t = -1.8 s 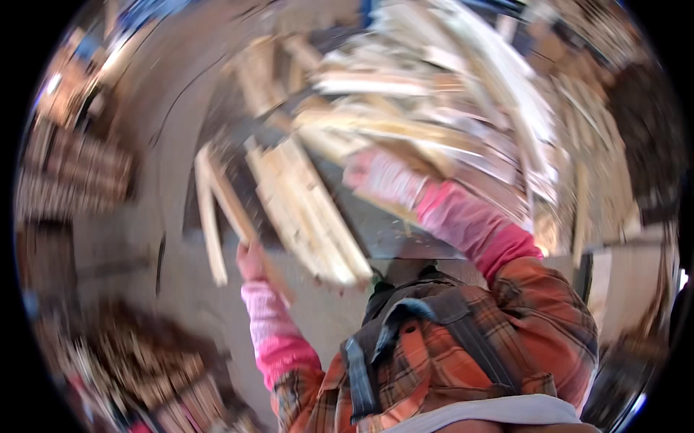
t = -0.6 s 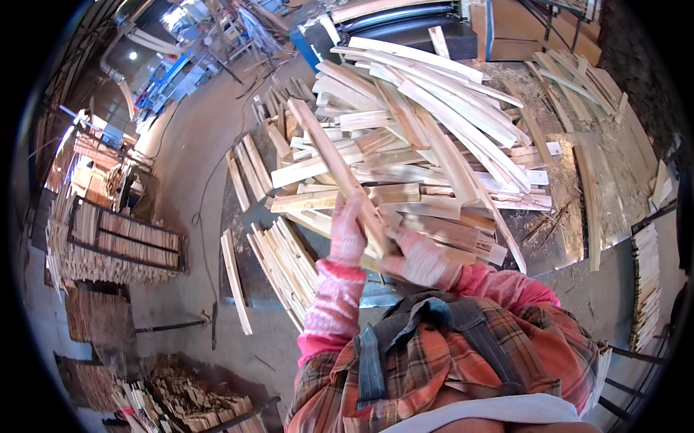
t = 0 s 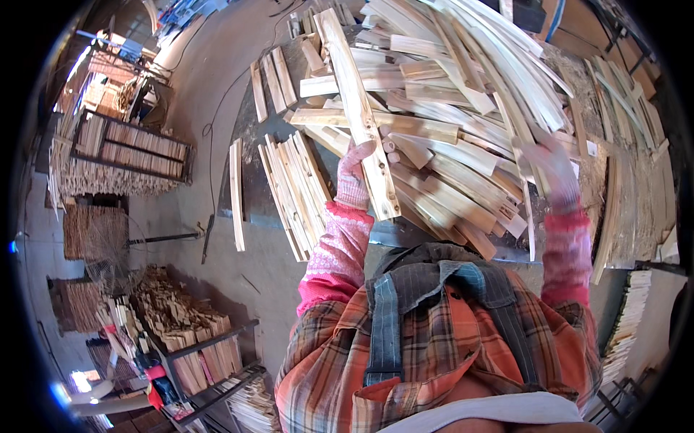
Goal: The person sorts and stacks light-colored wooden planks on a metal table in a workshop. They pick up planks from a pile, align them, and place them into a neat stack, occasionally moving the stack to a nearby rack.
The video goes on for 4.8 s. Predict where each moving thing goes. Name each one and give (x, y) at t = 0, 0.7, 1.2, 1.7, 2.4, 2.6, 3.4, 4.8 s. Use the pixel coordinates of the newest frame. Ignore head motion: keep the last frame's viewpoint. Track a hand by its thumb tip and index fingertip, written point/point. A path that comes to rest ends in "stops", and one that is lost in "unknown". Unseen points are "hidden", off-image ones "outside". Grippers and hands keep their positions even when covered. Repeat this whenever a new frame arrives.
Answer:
pale knotted wooden plank: (359, 114) (256, 202) (282, 205) (267, 207) hidden hidden hidden hidden
pale plank with brown streaks: (468, 60) (407, 104) (329, 127) (424, 43) (410, 110) (422, 131) (400, 130) (255, 214)
long rough-edged wooden plank: (519, 168) (519, 168) (519, 168) (519, 168) (519, 168) (511, 150) (507, 142) hidden
yellowish wooden plank: (377, 123) (377, 123) (377, 123) (377, 123) (377, 123) (377, 123) (377, 123) (353, 120)
left hand: (371, 145)/(381, 132) (272, 219)/(267, 210) (293, 224)/(291, 225) (266, 222)/(261, 213) (420, 124)/(422, 117) (425, 132)/(425, 124) (401, 141)/(401, 130) (267, 217)/(264, 218)
right hand: (529, 149)/(521, 130) (437, 194)/(453, 153) (364, 216)/(370, 180) (329, 66)/(340, 53) (443, 209)/(462, 175) (506, 193)/(524, 172) (518, 184)/(510, 175) (411, 143)/(418, 120)

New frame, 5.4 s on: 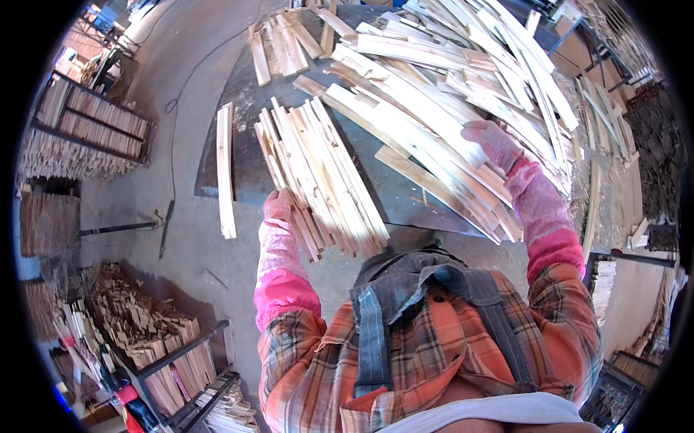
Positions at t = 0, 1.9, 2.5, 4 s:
yellowish wooden plank: (414, 102) (248, 159) (239, 168) (239, 168)
light wooden plank: hidden (455, 114) (416, 142) (282, 186)
brown plank with dark knot: hidden hidden (444, 106) (429, 94)
left hand: (286, 188)/(289, 191) (239, 192)/(237, 190) (266, 168)/(260, 162) (290, 194)/(288, 196)
right hand: (466, 132)/(459, 130) (499, 152)/(514, 136) (451, 179)/(445, 175) (459, 137)/(468, 114)

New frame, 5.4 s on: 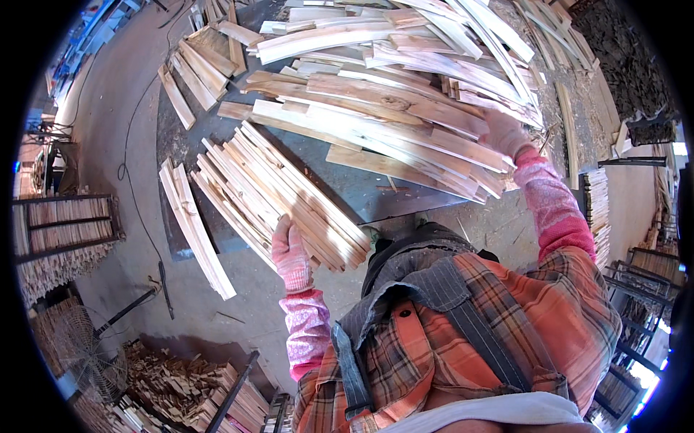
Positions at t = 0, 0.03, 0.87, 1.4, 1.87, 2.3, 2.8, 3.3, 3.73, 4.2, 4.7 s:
brown plank with dark knot: (397, 104) (395, 103) (421, 139) (384, 155) (342, 165) (362, 62) (560, 112) (573, 124) (572, 133) stops
wide pinkish wooden plank: hidden hidden hidden hidden hidden (481, 40) (481, 40) (481, 40) (485, 44) (434, 98) (413, 115)
cream wooden plank: hidden hidden hidden hidden hidden hidden (480, 33) (480, 33) (480, 33) (480, 33) (495, 49)
left hand: (294, 228)/(288, 217) (297, 225)/(291, 214) (446, 164)/(442, 153) (419, 174)/(406, 156) (370, 180)/(360, 165) (452, 149)/(439, 123) (496, 148)/(491, 134) (515, 164)/(505, 152) (522, 151)/(509, 135) (515, 103)/(494, 89) (503, 116)/(483, 106)
right hand: (484, 132)/(483, 107) (483, 136)/(482, 110) (492, 186)/(466, 193) (476, 215)/(464, 192) (465, 183)/(458, 165) (450, 166)/(455, 127) (572, 143)/(569, 142) (574, 149)/(578, 152) (544, 105)/(540, 92) (541, 125)/(536, 96) (538, 101)/(521, 99)

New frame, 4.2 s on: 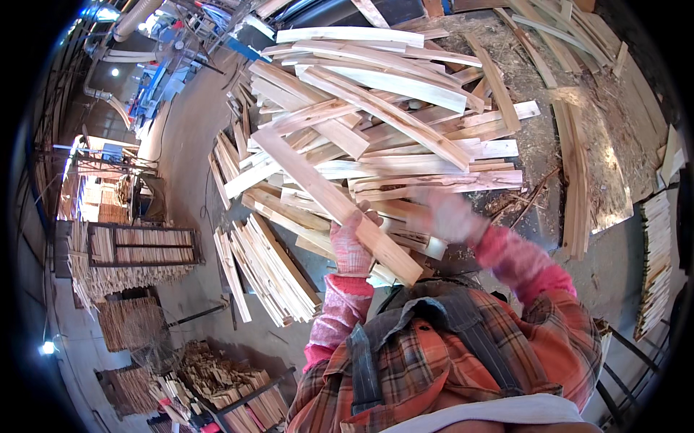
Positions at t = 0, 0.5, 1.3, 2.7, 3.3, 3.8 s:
wide pinkish wooden plank: (336, 204) (316, 223) (292, 281) (296, 256) hidden hidden
cream wooden plank: (388, 114) (379, 140) (386, 88) (290, 252) hidden hidden
reddish-tan wooden plank: hidden hidden hidden hidden (298, 219) (269, 255)
left hand: (358, 214)/(350, 200) (337, 232)/(331, 222) (302, 285)/(298, 281) (301, 261)/(286, 251) (291, 248)/(291, 243) (278, 261)/(280, 257)
right hand: (415, 220)/(413, 186) (418, 190)/(414, 186) (437, 124)/(429, 107) (314, 289)/(317, 277) (325, 225)/(332, 218) (288, 281)/(285, 267)

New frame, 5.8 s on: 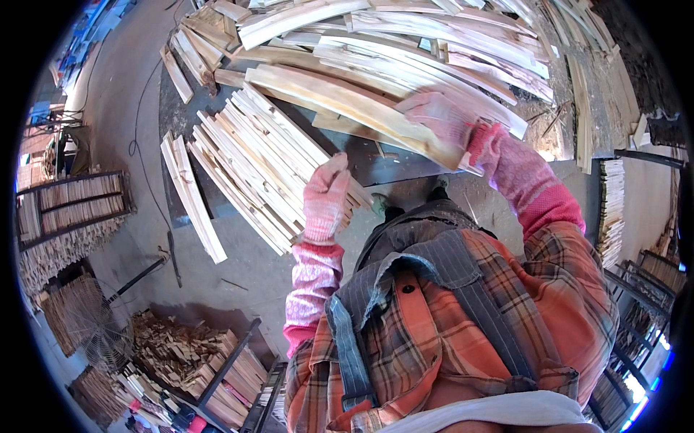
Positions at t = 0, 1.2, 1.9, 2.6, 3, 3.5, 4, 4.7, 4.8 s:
wide yellow-streaked plank: (358, 108) (265, 192) (176, 207) (174, 189) (184, 182) (172, 197) stops
tan knotted wooden plank: hidden hidden (323, 104) (297, 115) (329, 120) (322, 128) (310, 154) stops
smooth white wooden plank: hidden hidden (278, 108) (278, 108) (278, 108) (278, 108) (278, 108) (312, 111) (313, 96)
left hand: (345, 174)/(341, 160) (302, 186)/(301, 180) (209, 220)/(207, 219) (202, 214)/(191, 215) (211, 216)/(199, 214) (252, 235)/(239, 231) (251, 203)/(255, 210) (245, 196)/(246, 209) (244, 198)/(246, 210)
right hand: (415, 128)/(405, 121) (350, 190)/(351, 175) (408, 139)/(407, 111) (362, 143)/(355, 143) (367, 145)/(362, 145) (362, 171)/(365, 155) (331, 169)/(340, 167) (362, 151)/(362, 134) (369, 145)/(366, 124)

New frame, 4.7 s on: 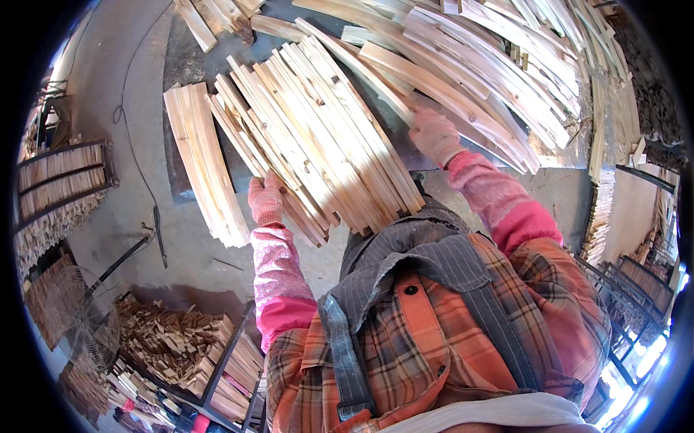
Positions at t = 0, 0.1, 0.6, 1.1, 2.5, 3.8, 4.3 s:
smooth white wooden plank: (371, 78) (375, 62) (387, 79) (378, 78) (222, 174) stops
brown splintered wooden plank: (447, 97) (445, 96) (438, 91) (440, 92) (415, 104) (368, 123) (360, 118)
left hand: (272, 170)/(271, 185) (270, 172)/(270, 187) (267, 168)/(264, 175) (268, 170)/(267, 178) (227, 186)/(210, 179) (253, 166)/(254, 164) (257, 178)/(253, 175)
right hand: (418, 129)/(417, 111) (429, 124)/(426, 101) (467, 101)/(467, 90) (441, 131)/(440, 104) (438, 121)/(430, 114) (347, 106)/(370, 111) (351, 119)/(369, 119)

